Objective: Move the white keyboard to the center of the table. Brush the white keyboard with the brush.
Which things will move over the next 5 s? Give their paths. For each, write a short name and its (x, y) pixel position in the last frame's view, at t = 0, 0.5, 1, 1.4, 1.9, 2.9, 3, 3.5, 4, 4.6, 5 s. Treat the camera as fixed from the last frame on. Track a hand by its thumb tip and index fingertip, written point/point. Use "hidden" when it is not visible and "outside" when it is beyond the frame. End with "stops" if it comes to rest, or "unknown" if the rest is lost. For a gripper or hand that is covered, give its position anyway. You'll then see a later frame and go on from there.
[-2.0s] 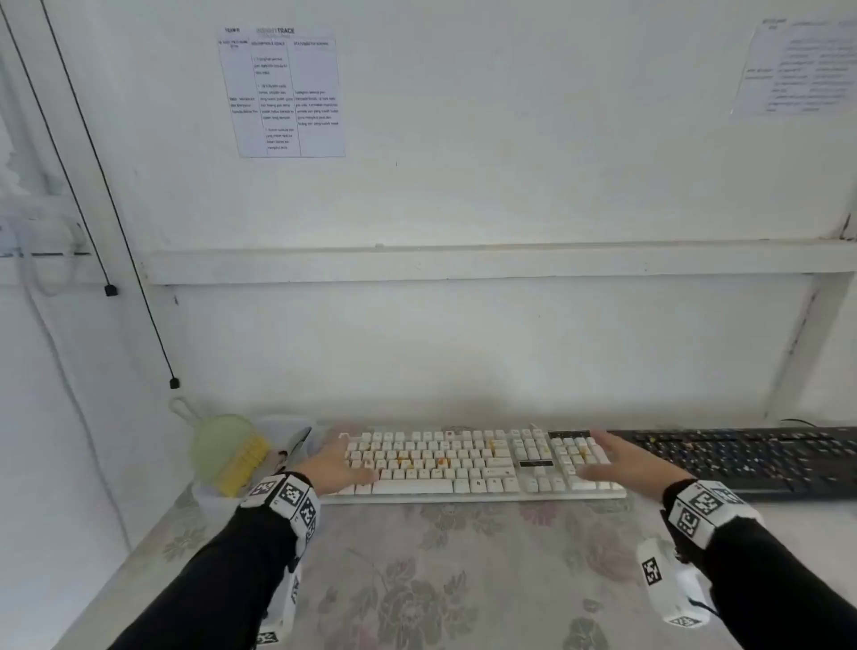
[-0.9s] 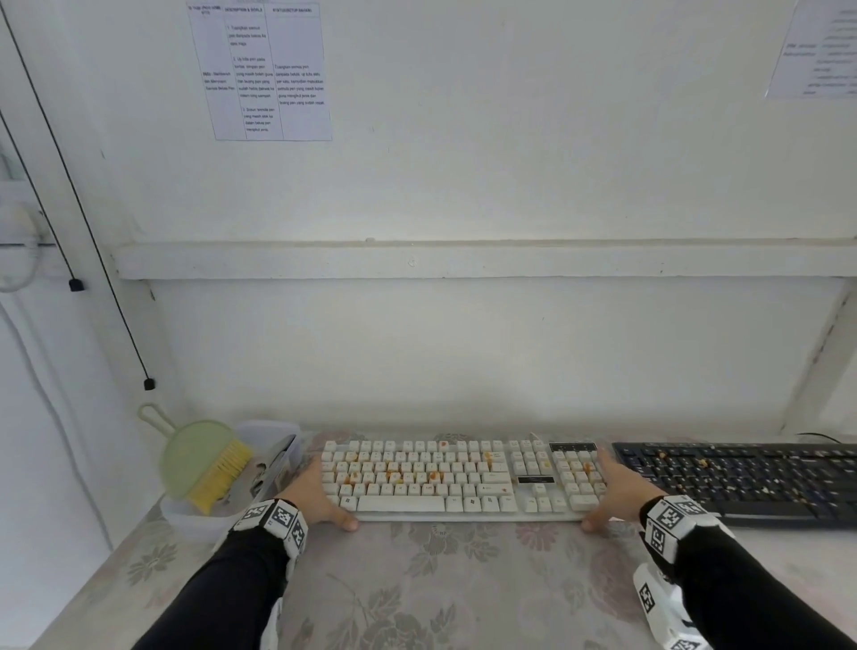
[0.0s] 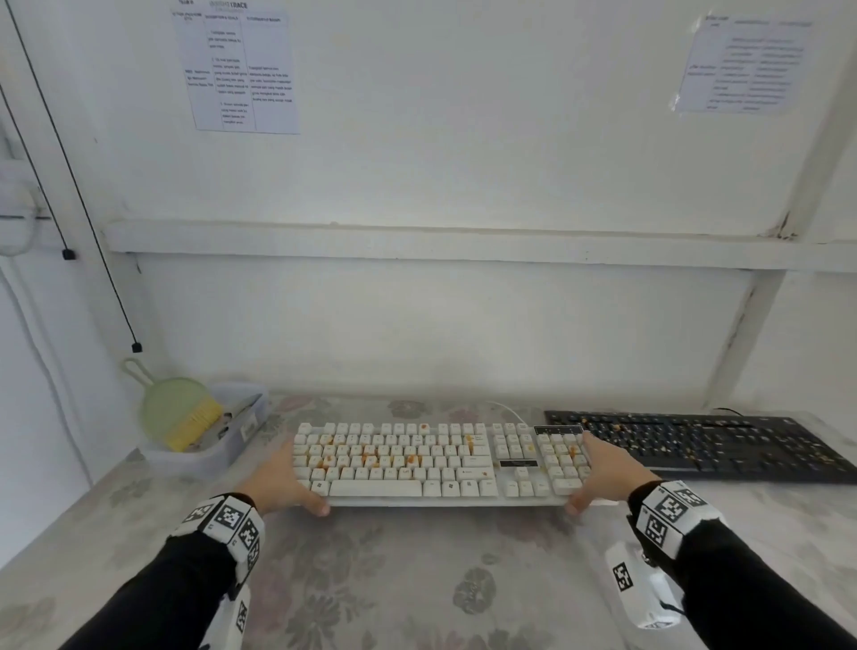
white keyboard: (441, 464) (513, 505) (531, 527) (532, 528) (530, 527) (565, 528) stops
clear plastic container: (210, 436) (210, 436) (210, 436) (210, 436) (210, 436) (210, 436) (207, 438) (209, 434) (241, 449) (266, 509) (271, 516)
green brush with yellow bristles: (178, 411) (178, 411) (178, 411) (178, 411) (178, 411) (178, 411) (178, 411) (171, 410) (203, 425) (226, 479) (234, 483)
left hand: (333, 519)/(316, 443) (411, 583)/(380, 482) (423, 613)/(395, 508) (431, 620)/(398, 510) (436, 622)/(392, 510) (153, 483)/(116, 442) (155, 474)/(124, 435) (156, 468)/(172, 430) (192, 496)/(210, 450) (214, 576)/(244, 494) (216, 591)/(240, 492)
right hand: (566, 507)/(587, 429) (691, 590)/(691, 499) (723, 621)/(723, 529) (730, 633)/(716, 536) (726, 629)/(723, 526) (240, 450)/(276, 419) (213, 453)/(256, 433) (177, 462)/(220, 437) (219, 484)/(249, 454) (254, 561)/(289, 530) (263, 578)/(304, 532)

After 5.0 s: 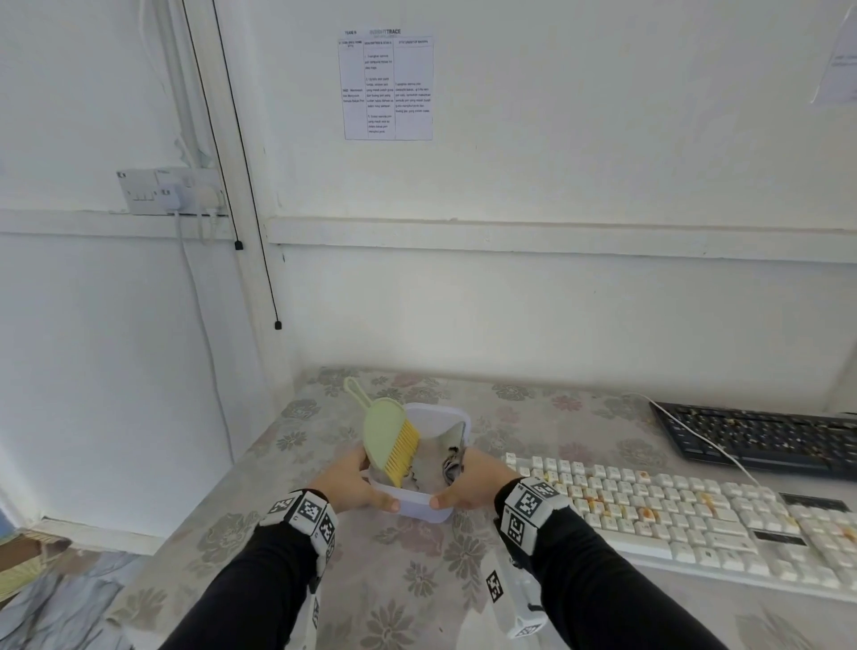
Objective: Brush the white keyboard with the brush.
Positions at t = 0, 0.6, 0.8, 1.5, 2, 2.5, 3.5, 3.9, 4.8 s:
white keyboard: (696, 523) (696, 523) (696, 523) (696, 523) (696, 523) (696, 523) (665, 526) (653, 527) (651, 520)
clear plastic container: (420, 465) (411, 468) (415, 455) (416, 465) (437, 456) stops
green brush with yellow bristles: (388, 436) (384, 432) (384, 423) (438, 376) (592, 377) (644, 439) (619, 434) (612, 434) (599, 431)
left hand: (405, 510)/(390, 445) (394, 507)/(400, 444) (385, 514)/(392, 458) (388, 512)/(396, 445) (474, 392)/(481, 375) (507, 451)/(494, 459) unknown
right hand: (424, 511)/(440, 484) (369, 426)/(396, 418) (349, 440)/(393, 423) (447, 365)/(444, 374) (610, 371)/(606, 375) (667, 435)/(654, 423) (649, 428)/(633, 423) (633, 431)/(627, 426) (625, 429)/(604, 402)

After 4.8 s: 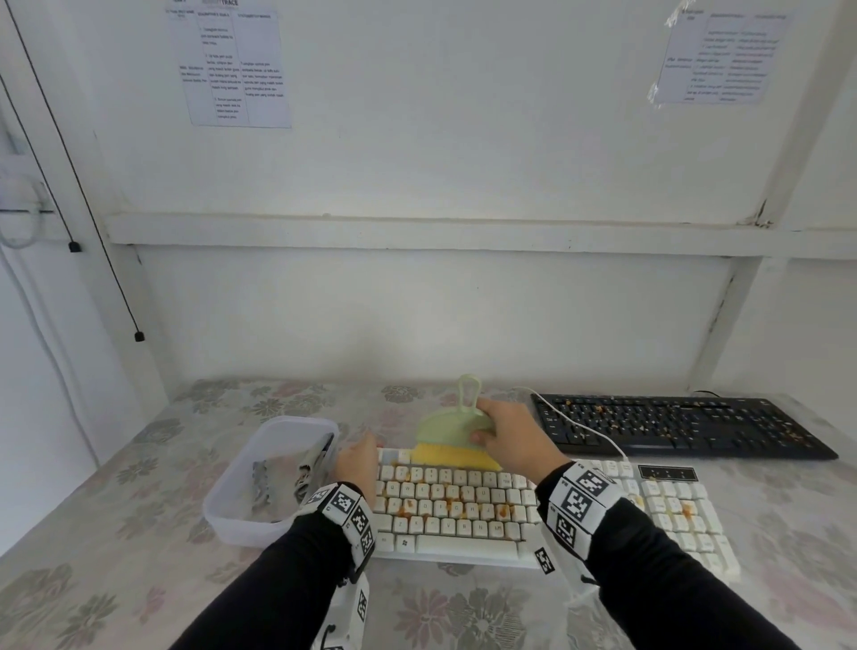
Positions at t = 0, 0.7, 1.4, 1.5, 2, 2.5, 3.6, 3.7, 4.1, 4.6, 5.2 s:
green brush with yellow bristles: (455, 434) (469, 429) (501, 431) (483, 423) (530, 442) (491, 434) (449, 434) (444, 429) (431, 439) (444, 420) (512, 428)
left hand: (366, 429)/(384, 447) (374, 439)/(388, 443) (372, 437)/(383, 449) (373, 437)/(383, 449) (373, 441)/(380, 451) stops
right hand: (473, 432)/(458, 404) (486, 425)/(472, 400) (522, 428)/(508, 408) (505, 422)/(497, 418) (552, 441)/(540, 422) (512, 430)/(501, 410) (473, 424)/(449, 404) (468, 419)/(447, 403) (454, 433)/(439, 422) (464, 424)/(457, 415) (521, 425)/(530, 421)

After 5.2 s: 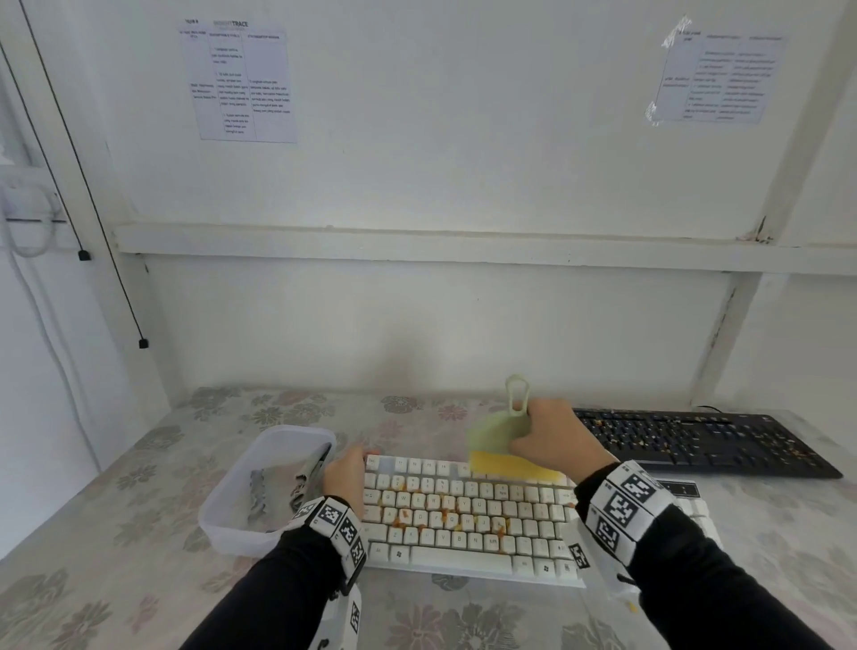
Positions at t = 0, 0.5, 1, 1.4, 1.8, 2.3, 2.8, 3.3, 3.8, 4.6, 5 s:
green brush with yellow bristles: (508, 441) (494, 447) (441, 420) (420, 429) (512, 434) (603, 439) (562, 447) (678, 463) (625, 462) (621, 443) (617, 461)
right hand: (517, 438)/(525, 434) (509, 446)/(509, 440) (460, 421)/(449, 396) (439, 422)/(419, 400) (534, 429)/(514, 411) (627, 431)/(611, 415) (585, 441)/(567, 423) (707, 458)/(693, 442) (653, 459)/(632, 437) (647, 441)/(634, 425) (648, 455)/(625, 437)

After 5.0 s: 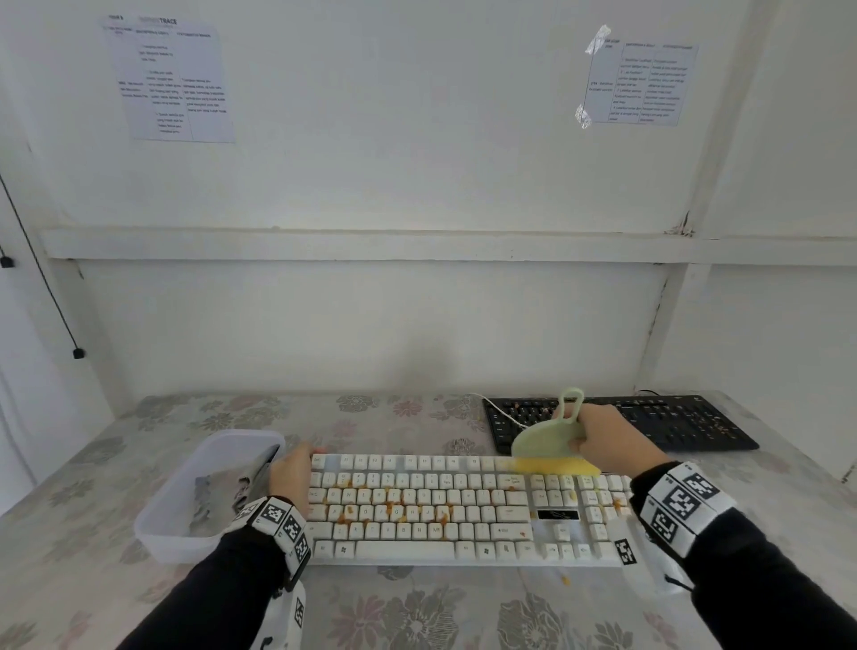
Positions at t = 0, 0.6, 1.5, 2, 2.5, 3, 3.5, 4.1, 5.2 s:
green brush with yellow bristles: (552, 444) (585, 425) (595, 444) (604, 487) (601, 489) (609, 453) (602, 506) (614, 483) (643, 471)
right hand: (578, 436)/(559, 421) (616, 418)/(607, 412) (600, 449)/(611, 439) (609, 478)/(620, 459) (609, 498)/(620, 503) (620, 470)/(622, 464) (608, 503)/(619, 515) (625, 491)/(626, 498) (654, 480)/(659, 487)

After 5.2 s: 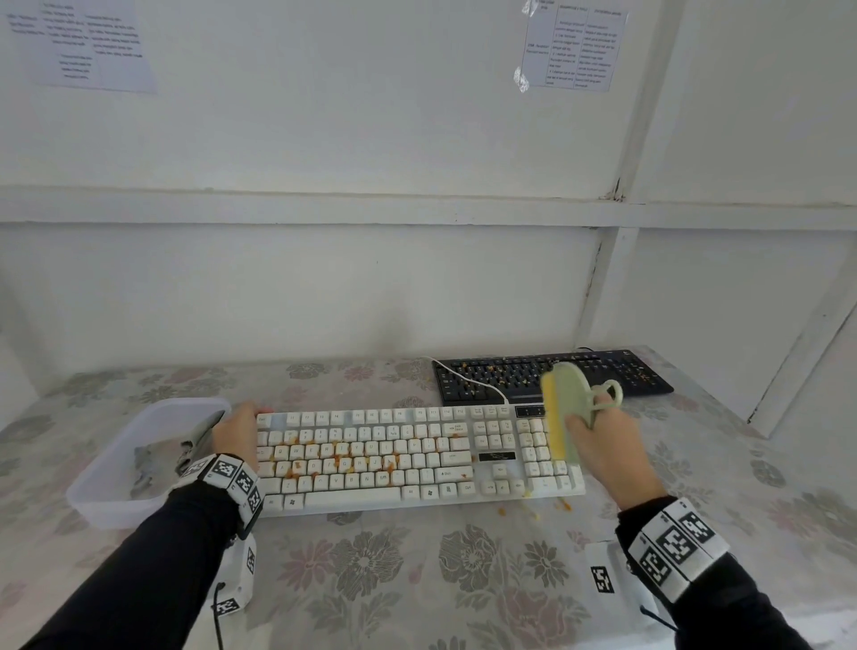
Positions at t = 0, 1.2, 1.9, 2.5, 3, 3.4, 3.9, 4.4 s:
green brush with yellow bristles: (566, 407) (577, 441) (578, 443) (562, 439) (556, 412) (559, 425) (534, 455) (548, 419)
right hand: (575, 415)/(578, 420) (586, 442)/(591, 450) (586, 447)/(590, 459) (574, 447)/(580, 464) (564, 421)/(564, 414) (566, 425)/(570, 436) (548, 460)/(554, 472) (555, 417)/(549, 370)

